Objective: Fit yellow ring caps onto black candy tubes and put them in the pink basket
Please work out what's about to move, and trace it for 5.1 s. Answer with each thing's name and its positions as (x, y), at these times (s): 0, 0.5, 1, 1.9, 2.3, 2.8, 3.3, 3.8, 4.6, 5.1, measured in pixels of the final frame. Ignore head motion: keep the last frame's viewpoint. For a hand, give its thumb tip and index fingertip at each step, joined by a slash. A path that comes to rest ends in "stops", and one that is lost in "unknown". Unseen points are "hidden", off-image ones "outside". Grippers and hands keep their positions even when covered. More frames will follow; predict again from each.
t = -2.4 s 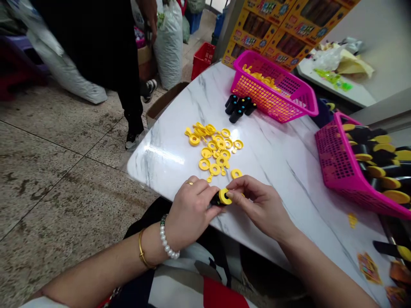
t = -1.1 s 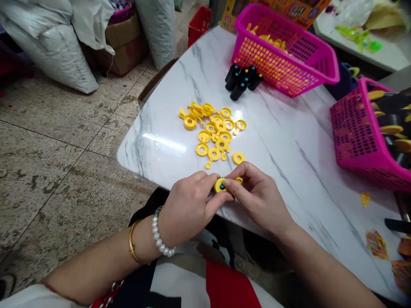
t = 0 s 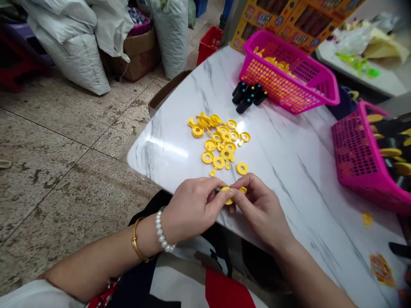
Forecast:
black candy tube with blue tip: (243, 105) (243, 105) (243, 105) (243, 105) (243, 105) (247, 104) (223, 190) (219, 189) stops
yellow ring cap: (242, 169) (242, 169) (242, 169) (242, 169) (242, 169) (242, 169) (244, 166) (229, 192) (225, 190) (223, 189)
left hand: (233, 193)/(227, 196) (230, 202)/(231, 185) (222, 200)/(224, 195) (202, 147)/(203, 136) (207, 164)/(210, 156) (207, 163)/(206, 152) (224, 197)/(232, 181) (224, 195)/(223, 184) (226, 195)/(220, 189) (222, 196)/(218, 192)
right hand: (229, 186)/(234, 189) (246, 179)/(231, 177) (220, 196)/(222, 180) unknown

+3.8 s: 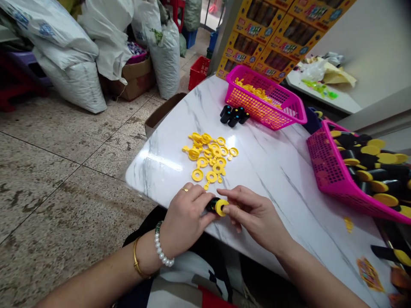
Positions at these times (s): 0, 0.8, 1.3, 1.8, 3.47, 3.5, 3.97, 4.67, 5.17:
black candy tube with blue tip: (213, 204) (211, 205) (212, 205) (212, 206) (258, 181) (276, 170) (380, 132) hidden hidden
yellow ring cap: (222, 207) (217, 206) (216, 205) (217, 205) (269, 185) (289, 176) (398, 135) hidden hidden
black candy tube with yellow tip: (244, 117) (244, 117) (244, 117) (244, 117) (244, 117) (244, 117) (244, 117) (244, 117) (248, 135)
left hand: (217, 211)/(216, 200) (219, 210)/(214, 205) (216, 212)/(212, 208) (217, 213)/(214, 207) (214, 223)/(219, 204) (214, 223)/(219, 204) unknown
right hand: (226, 207)/(219, 194) (215, 199)/(220, 201) (214, 199)/(218, 200) (216, 201)/(221, 201) (265, 191)/(264, 182) (284, 183)/(284, 173) (386, 135)/(399, 134) (289, 108)/(285, 106) (250, 139)/(249, 130)

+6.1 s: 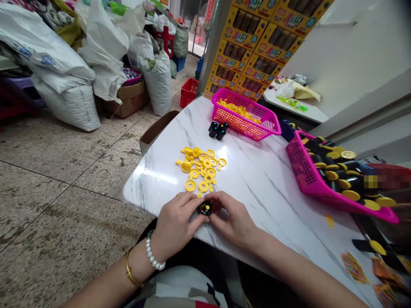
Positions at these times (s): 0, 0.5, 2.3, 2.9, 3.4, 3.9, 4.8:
black candy tube with yellow tip: (205, 208) (250, 222) hidden outside (281, 239) (256, 230) (258, 232)
left hand: (203, 215)/(206, 202) (218, 228)/(220, 217) unknown
right hand: (213, 214)/(206, 199) (250, 233)/(250, 217) unknown

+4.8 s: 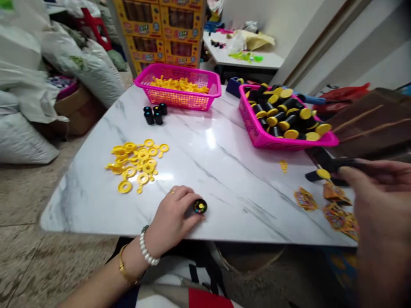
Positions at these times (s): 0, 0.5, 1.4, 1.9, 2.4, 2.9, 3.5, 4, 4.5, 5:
black candy tube with yellow tip: (199, 206) (198, 207) (191, 203) (188, 207) (165, 290) outside (151, 292) (165, 223) (161, 204) (163, 206)
short black tube piece: hidden (205, 205) (208, 183) (207, 188) (205, 206) (205, 206) (205, 206) (216, 204) (195, 200) (184, 206)
left hand: (201, 211)/(203, 201) (201, 216)/(199, 205) (192, 211)/(195, 198) (189, 214)/(196, 201) (160, 298)/(171, 300) outside outside/(166, 288) (164, 235)/(173, 216) (164, 217)/(170, 200) (166, 217)/(170, 199)

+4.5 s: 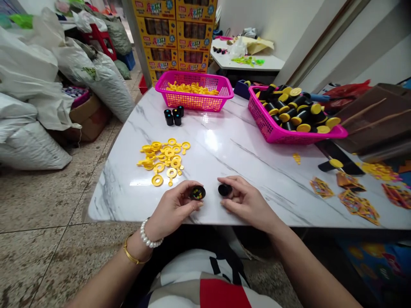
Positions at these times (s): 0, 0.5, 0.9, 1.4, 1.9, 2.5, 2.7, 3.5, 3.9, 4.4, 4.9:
black candy tube with yellow tip: (197, 193) (198, 196) (198, 194) (198, 194) (198, 191) (208, 190) (212, 189) (196, 193) (206, 188) stops
short black tube piece: (225, 190) (217, 195) (223, 192) (215, 193) (212, 192) (214, 192) (214, 191) (215, 188) (219, 181) stops
left hand: (202, 204)/(203, 189) (202, 204)/(204, 189) (202, 203)/(204, 187) (202, 204)/(205, 187) (201, 199)/(206, 184) (201, 195)/(208, 186) (204, 193)/(208, 189) (196, 198)/(198, 187) (205, 193)/(206, 189) (209, 191)/(212, 181) (212, 192)/(213, 187)
right hand: (222, 201)/(216, 183) (221, 198)/(211, 186) (225, 197)/(217, 185) (214, 197)/(207, 186) (210, 198)/(204, 184) (212, 198)/(203, 187) (213, 198)/(209, 196) (211, 194)/(212, 183) (215, 187)/(216, 177) (212, 184)/(212, 178) (216, 186)/(215, 176)

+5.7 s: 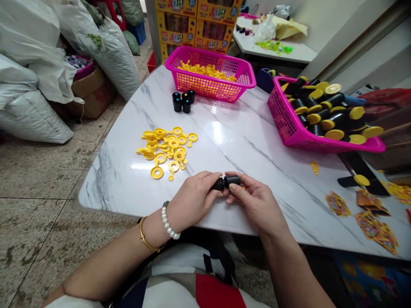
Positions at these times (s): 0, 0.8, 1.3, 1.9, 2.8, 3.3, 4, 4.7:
black candy tube with yellow tip: (218, 184) (216, 186) (219, 186) (202, 191) (202, 193) (203, 192) (194, 194) (194, 197)
yellow ring cap: (193, 137) (193, 137) (193, 137) (193, 137) (193, 137) (193, 137) (193, 137) (211, 144)
left hand: (216, 191)/(225, 181) (217, 190)/(223, 176) (220, 194)/(229, 179) (205, 198)/(205, 174) (202, 196)/(202, 191) (203, 198)/(203, 192) (197, 201)/(199, 182) (203, 205)/(194, 192)
right hand: (228, 184)/(224, 175) (223, 185)/(217, 177) (229, 178)/(223, 190) (220, 177)/(215, 169) (201, 197)/(187, 179) (196, 191)/(197, 162) (207, 190)/(200, 178) (207, 148)/(206, 139)

